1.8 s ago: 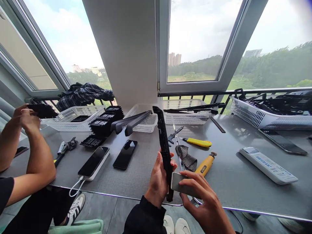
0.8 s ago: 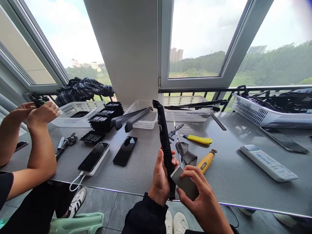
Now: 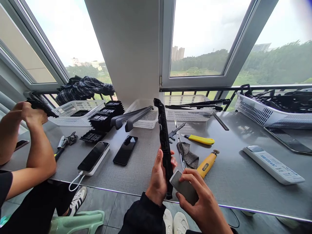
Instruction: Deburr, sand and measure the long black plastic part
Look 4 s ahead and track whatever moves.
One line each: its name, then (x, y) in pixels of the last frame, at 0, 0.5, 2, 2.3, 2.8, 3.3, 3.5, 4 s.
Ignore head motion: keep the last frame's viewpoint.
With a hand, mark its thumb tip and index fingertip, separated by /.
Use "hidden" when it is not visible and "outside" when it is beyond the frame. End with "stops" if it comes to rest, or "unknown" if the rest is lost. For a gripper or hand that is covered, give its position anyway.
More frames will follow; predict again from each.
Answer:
long black plastic part: (165, 144) (171, 146) (174, 148) (176, 141) stops
gray sanding block: (184, 187) (181, 191) (193, 185) (187, 177) (194, 172) (193, 174) (192, 175) (192, 176)
left hand: (162, 148)/(168, 150) (166, 150)/(173, 152) (176, 159)/(193, 164) (173, 150)/(184, 153) (174, 152)/(181, 150) stops
right hand: (182, 190)/(179, 183) (180, 194)/(176, 189) (189, 187)/(186, 181) (185, 182)/(181, 170) (193, 177)/(188, 167) (190, 177)/(187, 167) (188, 178)/(186, 168) (187, 178)/(186, 168)

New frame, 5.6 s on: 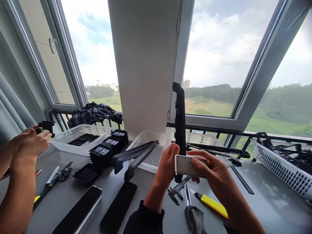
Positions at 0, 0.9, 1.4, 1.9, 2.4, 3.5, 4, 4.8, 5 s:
long black plastic part: (180, 133) (186, 133) (176, 132) (178, 131) (189, 130) (184, 130) (181, 132) (177, 132) (178, 130)
gray sanding block: (189, 166) (195, 160) (181, 158) (191, 162) (200, 150) (197, 154) (199, 162) (195, 166) (195, 165)
left hand: (179, 143)/(176, 156) (181, 142)/(185, 147) (173, 138)/(173, 151) (177, 137)/(175, 151) (186, 141)/(189, 156) (182, 141)/(188, 155) (179, 141)/(185, 154) (174, 138)/(178, 152) (177, 139)/(182, 152)
right hand: (191, 158)/(185, 156) (197, 150)/(194, 155) (184, 171)/(179, 164) (194, 174)/(190, 169) (197, 159)/(199, 156) (188, 160)/(202, 166) (194, 160)/(210, 172) (189, 167)/(204, 177) (189, 164)/(205, 176)

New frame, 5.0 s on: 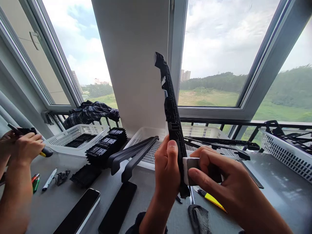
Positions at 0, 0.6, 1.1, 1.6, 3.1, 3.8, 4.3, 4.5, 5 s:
long black plastic part: (175, 127) (189, 130) (191, 137) (197, 147) (212, 147) (214, 152) (213, 145) stops
gray sanding block: (196, 168) (202, 152) (207, 167) (216, 180) (225, 172) (219, 172) (222, 172) stops
left hand: (174, 138)/(180, 153) (183, 148)/(191, 157) (195, 166)/(194, 145) (200, 166)/(205, 160) (216, 170)/(224, 170) (225, 168)/(220, 162) (218, 169)/(215, 152) (216, 169)/(216, 153) (220, 174)/(215, 153)
right hand: (189, 167)/(209, 181) (199, 151)/(218, 169) (206, 145)/(219, 169) (209, 148)/(212, 171) (225, 144)/(225, 155) (216, 144)/(220, 155) (219, 143)/(219, 154) (218, 143)/(218, 154) (222, 143)/(223, 160)

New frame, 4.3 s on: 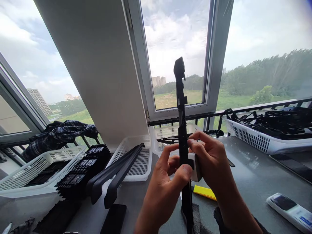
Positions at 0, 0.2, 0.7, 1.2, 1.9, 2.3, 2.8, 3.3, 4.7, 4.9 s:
long black plastic part: (183, 143) (184, 143) (182, 142) (184, 135) (185, 141) (185, 144) (174, 138) (174, 142) (181, 130) (190, 128)
gray sanding block: (195, 167) (196, 167) (193, 169) (198, 168) (195, 168) (198, 172) (190, 166) (191, 174) (189, 165) (196, 159)
left hand: (189, 165)/(186, 150) (188, 166)/(188, 150) (190, 170)/(187, 150) (192, 171)/(187, 151) (193, 171)/(189, 152) (194, 171)/(188, 151) (184, 158)/(181, 141) (185, 158)/(183, 142) (176, 147)/(187, 152) (181, 150)/(192, 167)
right hand: (187, 140)/(190, 150) (187, 140)/(190, 150) (189, 140)/(193, 156) (194, 139)/(195, 153) (194, 140)/(198, 157) (192, 140)/(200, 160) (186, 140)/(191, 155) (184, 146)/(187, 157) (189, 139)/(184, 136) (196, 137)/(193, 132)

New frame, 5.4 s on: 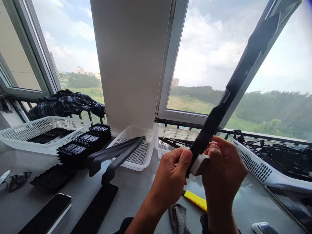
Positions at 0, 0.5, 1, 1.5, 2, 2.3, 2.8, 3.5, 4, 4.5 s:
long black plastic part: (211, 127) (185, 114) (206, 125) (229, 130) (242, 151) (234, 139) (210, 112) (171, 107) (147, 104) (169, 121)
gray sanding block: (200, 164) (186, 167) (200, 166) (215, 168) (216, 175) (218, 180) (198, 152) (181, 149) (169, 147) (181, 149)
left hand: (192, 149)/(188, 171) (176, 140)/(174, 164) (193, 149)/(191, 170) (204, 159)/(204, 181) (221, 169)/(223, 170) (211, 159)/(215, 154) (190, 147)/(195, 146) unknown
right hand: (213, 146)/(208, 140) (195, 147)/(189, 140) (210, 145)/(206, 139) (216, 146)/(218, 140) unknown

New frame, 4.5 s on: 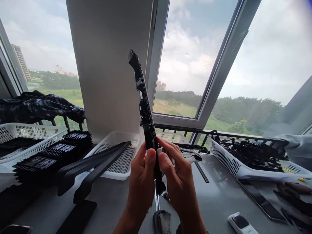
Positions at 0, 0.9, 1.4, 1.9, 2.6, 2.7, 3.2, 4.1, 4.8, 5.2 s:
long black plastic part: (149, 127) (176, 138) (186, 135) (177, 140) (179, 162) (180, 171) (182, 176) (166, 159) (167, 167) (167, 160)
gray sanding block: (160, 155) (180, 156) (197, 156) (183, 149) (186, 150) (184, 152) (194, 150) (176, 154) (182, 152) (179, 155)
left hand: (154, 146)/(161, 143) (175, 158)/(183, 152) (184, 177)/(188, 154) (174, 178)/(181, 157) (187, 193)/(183, 151) (189, 193)/(180, 148) (189, 213)/(185, 152) (177, 165)/(173, 145) (177, 164)/(175, 147) (173, 158)/(175, 149)
right hand: (160, 153)/(154, 138) (179, 148)/(188, 132) (202, 148)/(197, 134) (184, 143)/(188, 134) (186, 144)/(194, 133) (183, 145)/(191, 133) (194, 143)/(199, 133) (170, 148)/(175, 135) (178, 146)/(184, 135) (177, 147)/(183, 134)

